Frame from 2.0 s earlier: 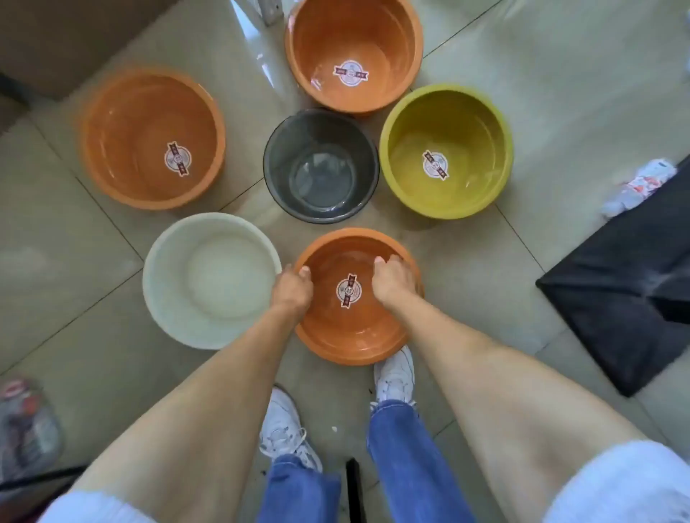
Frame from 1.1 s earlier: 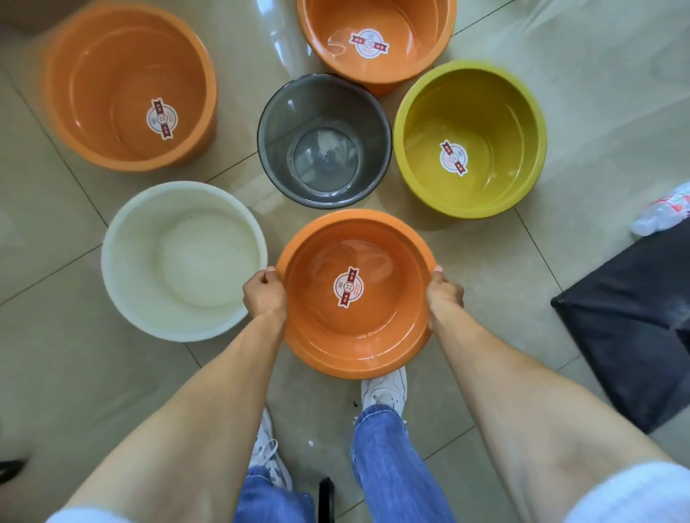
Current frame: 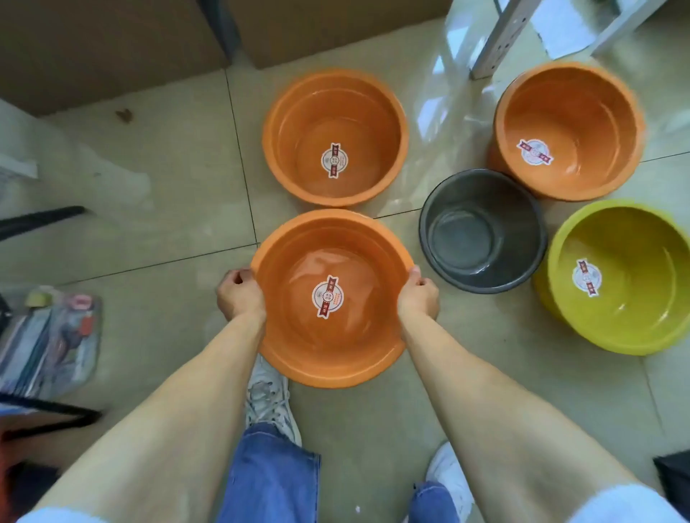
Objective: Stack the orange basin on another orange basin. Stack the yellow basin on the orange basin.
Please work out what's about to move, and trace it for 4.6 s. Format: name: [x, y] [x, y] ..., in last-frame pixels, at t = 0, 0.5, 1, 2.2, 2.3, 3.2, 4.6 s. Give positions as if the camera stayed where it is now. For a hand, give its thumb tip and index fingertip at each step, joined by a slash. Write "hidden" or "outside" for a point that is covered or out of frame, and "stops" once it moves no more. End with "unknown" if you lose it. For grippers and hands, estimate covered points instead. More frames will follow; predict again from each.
orange plastic basin: [332, 298] [330, 300] [329, 337] [329, 337] [329, 337] hidden hidden
orange plastic basin: [335, 138] [335, 138] [335, 139] [324, 202] [323, 229] [338, 275] [338, 275]
yellow plastic basin: [619, 277] [619, 277] [619, 277] [619, 277] [619, 277] [619, 277] [585, 277]
left hand: [243, 273]/[255, 275] [247, 274]/[255, 268] [263, 155]/[259, 159] [206, 201]/[226, 209] [203, 230]/[223, 239] [287, 267]/[288, 260] [560, 245]/[553, 237]
right hand: [421, 268]/[412, 283] [402, 263]/[415, 275] [413, 144]/[395, 158] [442, 186]/[420, 193] [439, 217]/[427, 227] [434, 281]/[425, 283] outside/[680, 325]

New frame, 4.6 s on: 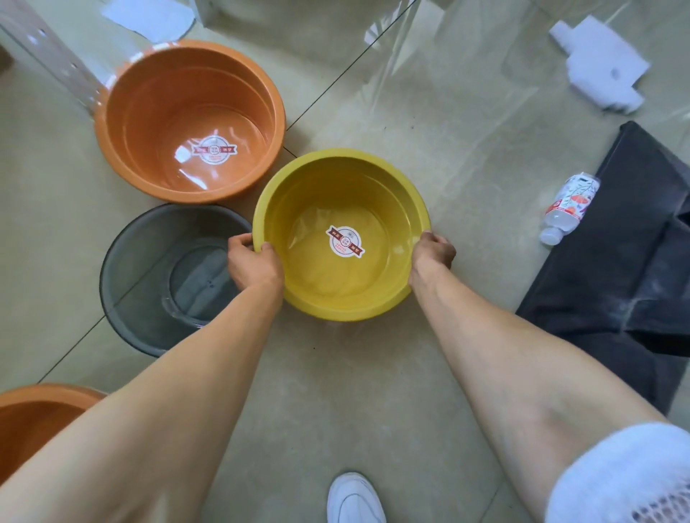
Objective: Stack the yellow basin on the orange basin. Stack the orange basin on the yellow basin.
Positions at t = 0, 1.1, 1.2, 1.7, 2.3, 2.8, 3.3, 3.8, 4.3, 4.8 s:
yellow plastic basin: [342, 234] [59, 409] [41, 440] [98, 461] [134, 479] stops
orange plastic basin: [190, 122] [190, 122] [190, 122] [190, 122] [190, 122] [190, 122] [193, 121] [178, 103] [40, 105] outside
left hand: [260, 243]/[252, 237] outside outside outside outside outside/[30, 235] [109, 133]/[113, 151] [69, 117]/[98, 128] outside outside
right hand: [428, 231]/[419, 233] [107, 358]/[87, 377] [70, 391]/[58, 409] [92, 422]/[88, 440] [108, 386]/[114, 384] [152, 200]/[149, 214] [288, 116]/[284, 136] [268, 95]/[262, 102] [187, 52]/[173, 80] [11, 274]/[35, 296]

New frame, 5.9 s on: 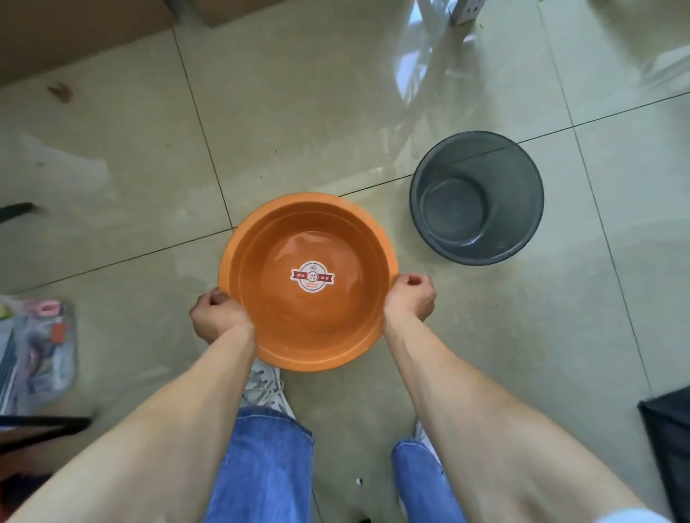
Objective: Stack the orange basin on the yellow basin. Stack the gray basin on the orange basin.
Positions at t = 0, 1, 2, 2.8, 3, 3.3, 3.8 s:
orange plastic basin: [308, 281] [310, 285] [310, 285] [310, 285] [310, 285] [311, 283] [262, 256]
gray translucent basin: [477, 197] [480, 197] [308, 279] [309, 283] [308, 281] [308, 280] [259, 255]
left hand: [217, 301]/[227, 293] [416, 186]/[420, 187] [207, 296]/[225, 302] [236, 301]/[233, 303] [234, 295]/[220, 300] [227, 295]/[250, 311] [183, 264]/[200, 282]
right hand: [406, 278]/[399, 278] [545, 209]/[539, 206] [402, 250]/[392, 262] [380, 264]/[386, 266] [385, 258]/[396, 257] [374, 246]/[376, 268] [330, 219]/[330, 245]

